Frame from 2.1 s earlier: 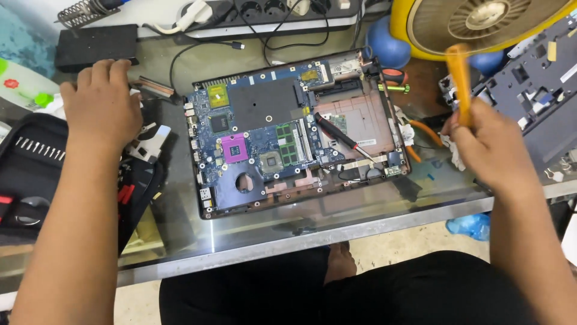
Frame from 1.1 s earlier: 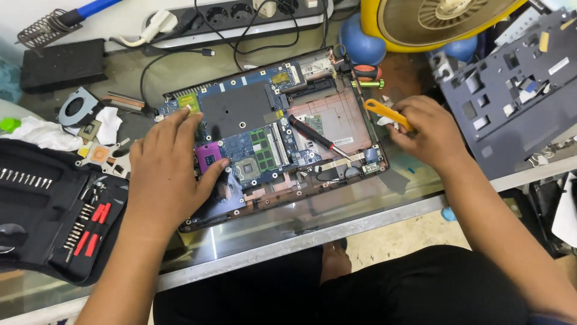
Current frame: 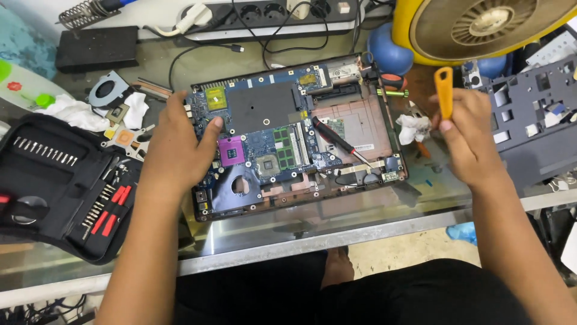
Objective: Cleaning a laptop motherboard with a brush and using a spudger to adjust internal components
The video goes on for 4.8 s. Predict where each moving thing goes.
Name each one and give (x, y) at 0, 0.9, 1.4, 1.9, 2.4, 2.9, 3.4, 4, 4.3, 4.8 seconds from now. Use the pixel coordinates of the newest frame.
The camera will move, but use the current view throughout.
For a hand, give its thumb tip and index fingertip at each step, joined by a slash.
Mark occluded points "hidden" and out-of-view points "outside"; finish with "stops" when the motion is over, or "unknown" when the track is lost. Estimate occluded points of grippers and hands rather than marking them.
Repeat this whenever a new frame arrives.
orange-handled brush: (445, 97) (415, 93) (408, 129) (403, 105) (416, 107) (418, 109) (423, 103) (368, 109) (344, 125) (342, 120)
open laptop base with blue motherboard: (296, 137) (309, 158) (317, 184) (307, 154) stops
green RAM module: (332, 133) (332, 133) (332, 133) (332, 133) hidden hidden hidden (292, 130) (292, 129) (292, 135)
left hand: (217, 119)/(183, 92) (229, 135)/(189, 110) (243, 164)/(204, 135) (261, 135)/(222, 102) (337, 138)/(374, 121) (338, 139)/(368, 127) (337, 131)/(347, 120) (297, 144)/(302, 121) (301, 141)/(303, 117) (298, 145)/(300, 122)
right hand: (444, 121)/(434, 125) (405, 134)/(414, 133) (411, 170)/(421, 167) (396, 142)/(416, 141) (414, 153)/(432, 145) (413, 147)/(435, 142) (412, 141)/(422, 136) (331, 135)/(329, 120) (317, 134)/(311, 124) (316, 136)/(310, 130)

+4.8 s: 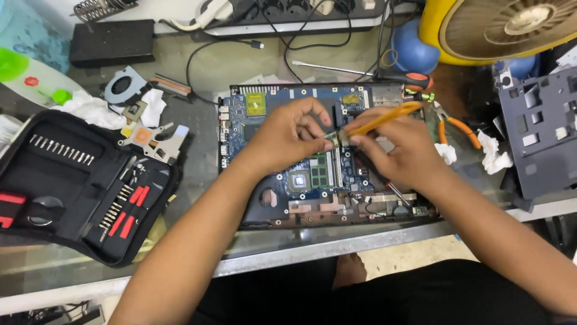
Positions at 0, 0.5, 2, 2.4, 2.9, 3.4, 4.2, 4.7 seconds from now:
orange-handled brush: (379, 121) (369, 115) (385, 106) (366, 119) (383, 99) (374, 121) (422, 121) (384, 118)
left hand: (326, 146)/(329, 122) (325, 145)/(328, 122) (324, 142)/(326, 119) (324, 143)/(327, 121) (325, 141)/(322, 124) (330, 139)/(320, 131) (334, 147)/(309, 139) (335, 148)/(307, 154)
right hand: (350, 137)/(344, 131) (349, 134)/(344, 124) (348, 130)/(347, 114) (341, 138)/(336, 124) (347, 129)/(345, 113) (343, 147)/(338, 134) (363, 130)/(364, 122) (354, 126)/(352, 118)

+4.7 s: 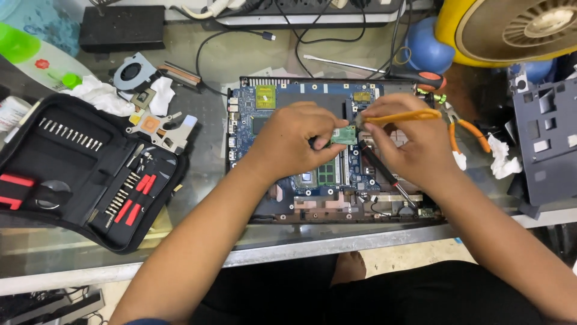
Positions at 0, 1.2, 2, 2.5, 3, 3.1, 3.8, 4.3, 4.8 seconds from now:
orange-handled brush: (397, 116) (386, 127) (426, 162) (381, 157) (378, 160) (379, 164) (376, 173) stops
green RAM module: (343, 135) (341, 130) (338, 117) (332, 113) stops
left hand: (345, 145)/(317, 150) (342, 142)/(329, 141) (334, 132)/(323, 127) (329, 126)/(319, 123) (329, 123)/(316, 122) (329, 124)/(316, 123) (329, 125)/(318, 125) (329, 126)/(319, 126) (328, 125)/(317, 130)
right hand: (365, 123)/(364, 116) (360, 130)/(358, 123) (392, 160)/(391, 150) (369, 167)/(365, 157) (370, 180)/(369, 163) (369, 181)/(370, 165) (366, 192)/(372, 173) (365, 188)/(371, 171) (366, 186)/(369, 168)

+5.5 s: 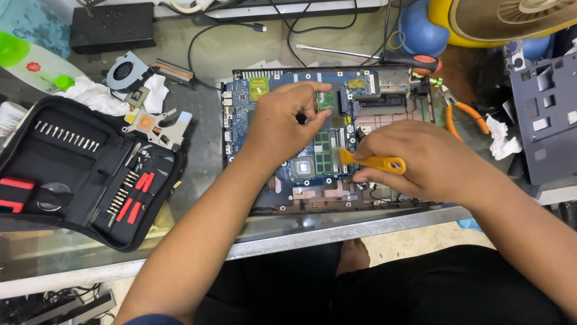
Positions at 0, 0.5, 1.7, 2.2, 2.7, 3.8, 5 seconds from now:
orange-handled brush: (371, 162) (372, 163) (355, 167) (357, 173) (362, 174) (363, 171) (361, 169)
left hand: (325, 113)/(306, 122) (324, 111)/(320, 113) (325, 110)/(311, 119) (322, 109)/(310, 119) (324, 109)/(312, 118) stops
right hand: (358, 179)/(363, 160) (359, 181)/(366, 162) (341, 182)/(361, 167) (342, 191)/(364, 175) (347, 192)/(359, 171) (347, 190)/(363, 171) (347, 188)/(365, 169)

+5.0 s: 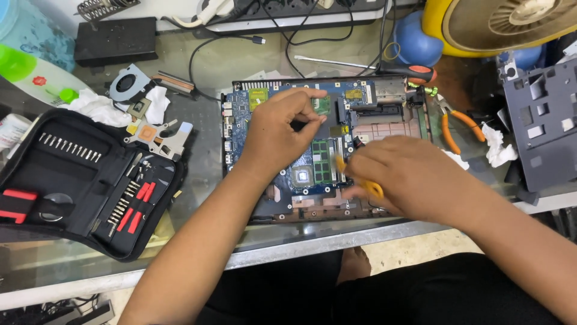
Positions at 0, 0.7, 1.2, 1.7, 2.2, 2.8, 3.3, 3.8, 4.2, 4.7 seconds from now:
orange-handled brush: (359, 178) (358, 179) (360, 179) (355, 179) (357, 180) (364, 175) (367, 159) (368, 164) (362, 167) (354, 171)
right hand: (345, 197)/(362, 178) (342, 199)/(360, 179) (344, 200)/(362, 178) (340, 199)/(362, 179) (337, 185)/(344, 171) (359, 186)/(346, 176) (365, 183)/(356, 167) (367, 185)/(353, 167) (358, 177)/(353, 164) (347, 173)/(368, 178)

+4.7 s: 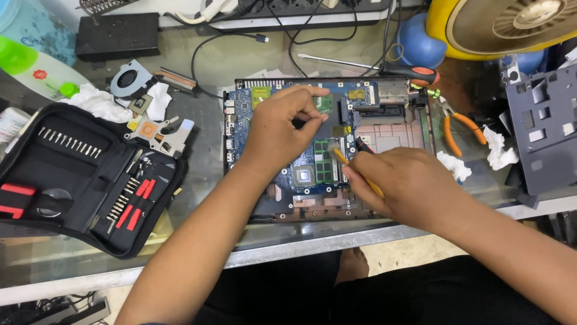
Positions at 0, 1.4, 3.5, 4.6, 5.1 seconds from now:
orange-handled brush: (357, 172) (289, 180) (299, 155) stops
green RAM module: (322, 105) (321, 105) (313, 95) (311, 102) (310, 97)
left hand: (322, 116)/(312, 122) (310, 117)/(310, 121) (302, 98)/(308, 85) (307, 110)/(305, 107) (307, 107)/(303, 108)
right hand: (350, 173)/(371, 179) (301, 216)/(301, 203) unknown

